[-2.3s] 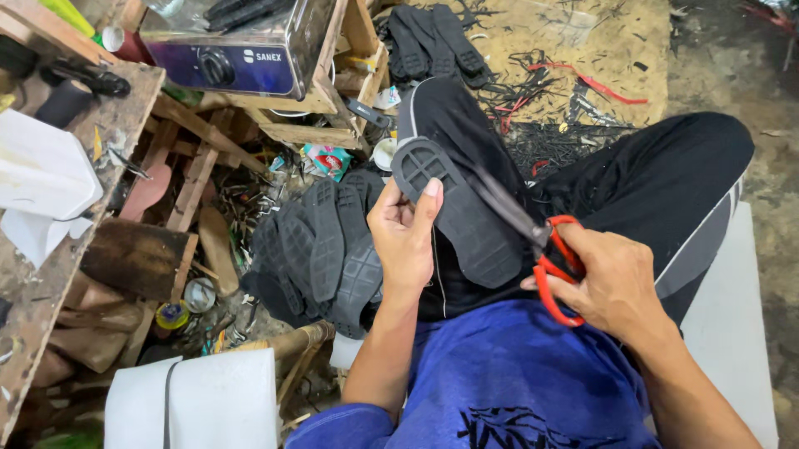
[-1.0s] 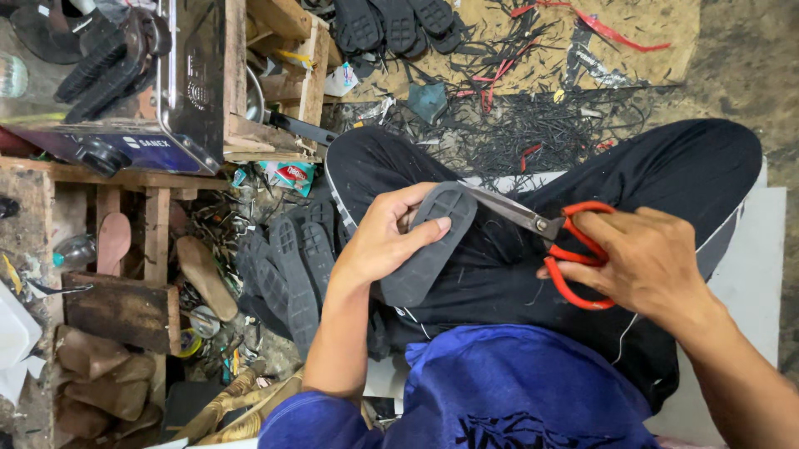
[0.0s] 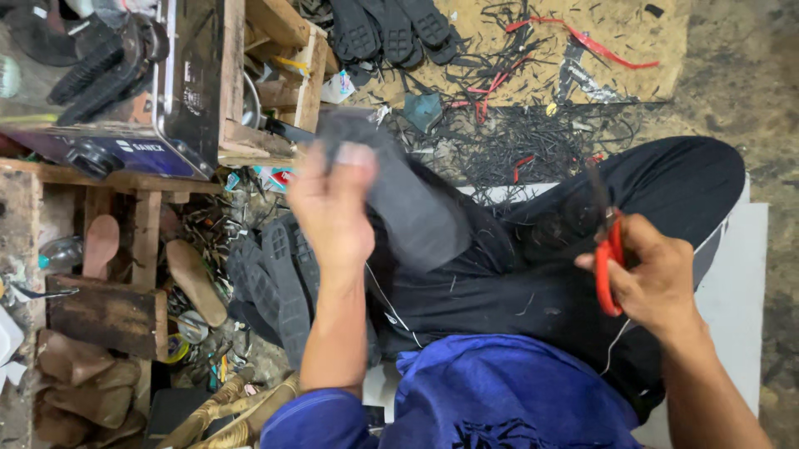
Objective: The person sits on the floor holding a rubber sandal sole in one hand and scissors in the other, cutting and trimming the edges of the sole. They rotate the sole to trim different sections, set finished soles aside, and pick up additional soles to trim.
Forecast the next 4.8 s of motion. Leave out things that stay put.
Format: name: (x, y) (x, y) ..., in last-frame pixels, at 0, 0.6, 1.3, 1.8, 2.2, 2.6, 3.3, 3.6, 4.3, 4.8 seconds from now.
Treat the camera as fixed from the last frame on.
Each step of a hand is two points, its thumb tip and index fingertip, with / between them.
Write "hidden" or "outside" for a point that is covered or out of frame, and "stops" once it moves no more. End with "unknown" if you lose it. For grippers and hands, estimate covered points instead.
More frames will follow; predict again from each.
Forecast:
red-handled scissors: (608, 237) (529, 235) (532, 234) (550, 237) (530, 241) (535, 249) (553, 248) (539, 251) (548, 247) (542, 249)
black rubber sole: (397, 193) (424, 177) (414, 158) (424, 162) (398, 198) (398, 203) (481, 147) (458, 263) (460, 221) (463, 176)
left hand: (356, 146)/(349, 134) (459, 196)/(416, 161) (464, 201)/(433, 158) (461, 194)/(429, 152) (458, 196)/(438, 171) (454, 202)/(430, 181) (450, 204)/(432, 162) (448, 208)/(455, 205) (438, 197)/(439, 179) (469, 218)/(477, 189)
right hand: (585, 253)/(609, 242) (508, 275)/(543, 224) (513, 274)/(560, 237) (525, 269)/(562, 236) (505, 281)/(545, 244) (510, 287)/(545, 263) (531, 278)/(552, 256) (520, 291)/(550, 253) (526, 279)/(548, 254) (525, 283)/(539, 258)

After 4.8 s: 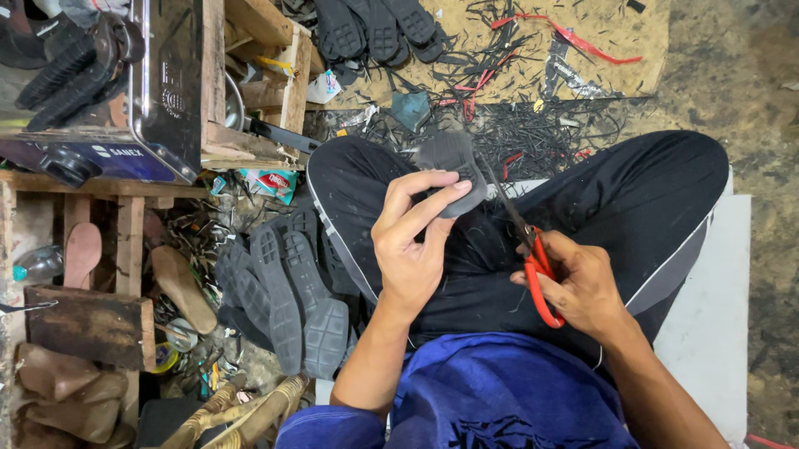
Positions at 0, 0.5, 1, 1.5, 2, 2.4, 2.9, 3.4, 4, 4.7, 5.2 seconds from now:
red-handled scissors: (531, 244) (569, 186) (545, 213) (568, 192) (520, 181) (529, 188) (535, 180) (544, 275) (496, 292) (550, 215) (588, 263)
black rubber sole: (449, 172) (508, 205) (472, 191) (455, 146) (455, 145) (470, 160) (454, 139) (399, 169) (374, 170) (283, 252) (292, 256)
left hand: (456, 215)/(464, 185) (515, 264)/(533, 237) (442, 183)/(494, 164) (451, 148)/(447, 134) (440, 137)/(447, 129) (442, 136)/(441, 123) (433, 140)/(430, 119) (360, 162)/(386, 134) (345, 169)/(342, 140) (328, 278)/(298, 261) (354, 263)/(354, 243)
right hand: (515, 279)/(528, 253) (554, 216)/(537, 207) (520, 257)/(522, 231) (546, 197)/(559, 181) (526, 208)/(539, 179) (525, 206)/(540, 181) (533, 207)/(549, 184) (520, 288)/(538, 270) (494, 331)/(513, 299) (538, 224)/(535, 235) (577, 269)/(557, 261)

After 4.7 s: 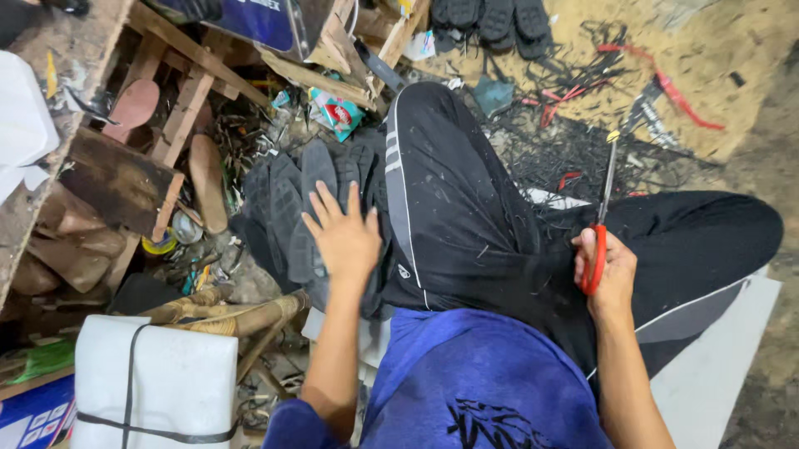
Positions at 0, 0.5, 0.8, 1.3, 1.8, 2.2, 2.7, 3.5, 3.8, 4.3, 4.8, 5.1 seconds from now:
red-handled scissors: (601, 227) (632, 273) (634, 304) (624, 303) (586, 212) (518, 134) (682, 99) (722, 157) (719, 164) (768, 188) (744, 178) (690, 176)
black rubber sole: (531, 17) (531, 17) (531, 17) (531, 17) (531, 17) (531, 17) (531, 17) outside outside (541, 13) (564, 9) (553, 77)
left hand: (367, 209)/(346, 183) (400, 202)/(407, 184) (475, 193)/(466, 174) (441, 230)/(433, 224) (448, 141)/(460, 118) (523, 104)/(544, 98) (700, 81)/(729, 82) (561, 4)/outside (544, 23)/outside (540, 53)/(517, 8) outside (549, 74)/(562, 73)
right hand: (586, 231)/(576, 243) (622, 274)/(599, 265) (616, 317)/(600, 297) (605, 302)/(599, 295) (565, 218)/(556, 220) (591, 143)/(595, 136) (717, 122)/(651, 117) (692, 157)/(714, 158) (691, 165)/(710, 168) (734, 179)/(720, 187) (710, 171)/(703, 176) (664, 176)/(673, 186)

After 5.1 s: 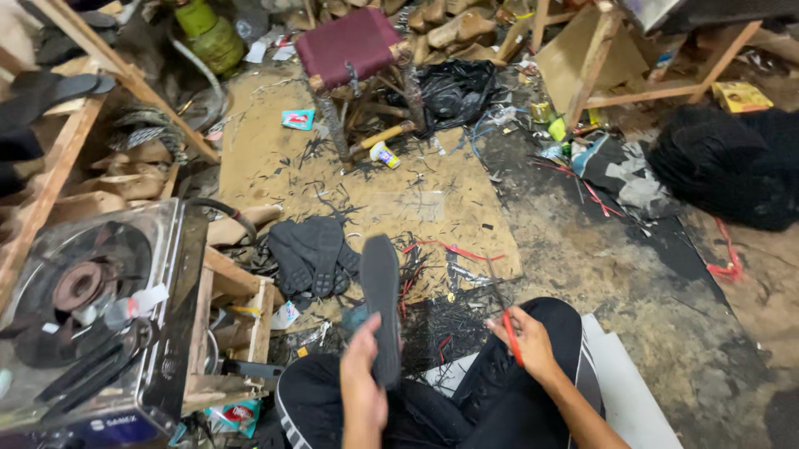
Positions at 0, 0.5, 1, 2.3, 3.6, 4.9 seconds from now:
red-handled scissors: (506, 318) (457, 392) (508, 361) (520, 346) (485, 391) (450, 400)
black rubber sole: (381, 308) (391, 390) (351, 353) (367, 348) (400, 366) (400, 402)
left hand: (367, 333)/(379, 318) (382, 396)/(363, 361) (355, 362)/(355, 343) (367, 355)/(352, 337) (380, 360)/(359, 333) (392, 388)/(373, 357)
right hand: (492, 328)/(503, 328) (469, 421)/(479, 405) (495, 373)/(505, 372) (504, 362)/(511, 359) (472, 423)/(477, 415) (447, 438)/(466, 402)

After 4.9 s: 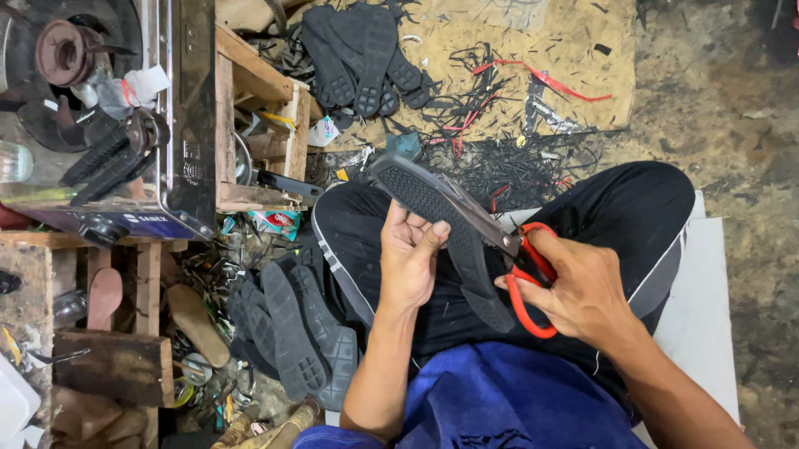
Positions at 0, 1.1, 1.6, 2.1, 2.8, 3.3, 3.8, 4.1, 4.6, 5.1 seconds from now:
red-handled scissors: (513, 247) (533, 248) (533, 251) (540, 250) (557, 240) (561, 239) (587, 249) (602, 254) (602, 236) (533, 238)
black rubber sole: (447, 234) (464, 220) (467, 228) (465, 228) (495, 243) (503, 241) (495, 234) (501, 229) (437, 46) (440, 185)
left hand: (447, 222)/(428, 183) (445, 205)/(436, 177) (456, 214)/(450, 189) (448, 210)/(449, 186) (489, 225)/(486, 201) (495, 221)/(493, 200) (488, 221)/(495, 194) (492, 222)/(499, 193) (423, 156)/(398, 119) (472, 204)/(461, 166)
right hand: (501, 284)/(533, 252) (518, 303)/(555, 243) (514, 311)/(556, 256) (532, 296)/(562, 255) (538, 304)/(585, 232) (534, 302)/(588, 233) (567, 308)/(624, 250) (596, 308)/(636, 258) (569, 268)/(590, 267) (507, 285)/(548, 236)

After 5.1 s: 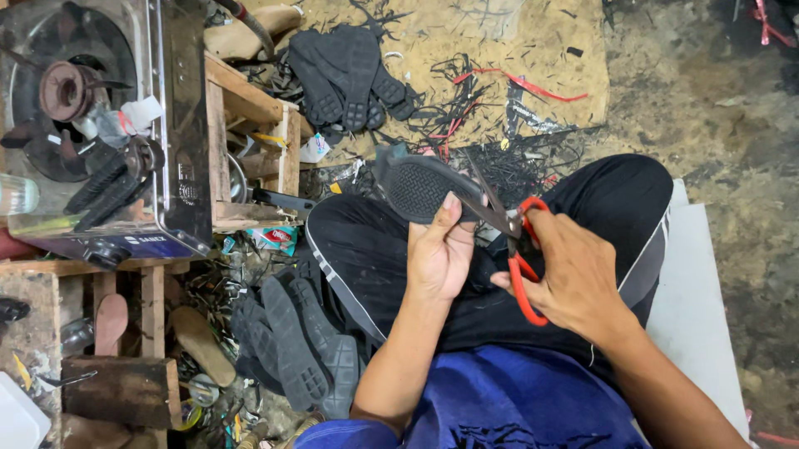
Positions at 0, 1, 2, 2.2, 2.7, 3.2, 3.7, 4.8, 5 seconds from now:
red-handled scissors: (514, 231) (516, 249) (523, 254) (531, 255) (527, 249) (520, 275) (514, 267) (518, 268) (514, 251)
black rubber sole: (422, 187) (404, 171) (408, 178) (401, 177) (444, 197) (429, 221) (440, 240) (452, 244) (445, 238)
left hand: (453, 202)/(441, 167) (444, 208)/(423, 167) (435, 219)/(413, 175) (415, 200)/(399, 165) (466, 230)/(427, 167) (434, 219)/(398, 176) (449, 235)/(417, 184) (423, 214)/(424, 193) (424, 222)/(415, 198)
right hand: (494, 278)/(529, 228) (510, 281)/(533, 265) (518, 281)/(534, 274) (518, 289)/(542, 273) (509, 275)/(529, 266) (519, 310)/(535, 286) (509, 299)/(538, 282) (504, 312)/(520, 298) (507, 295)/(526, 263)

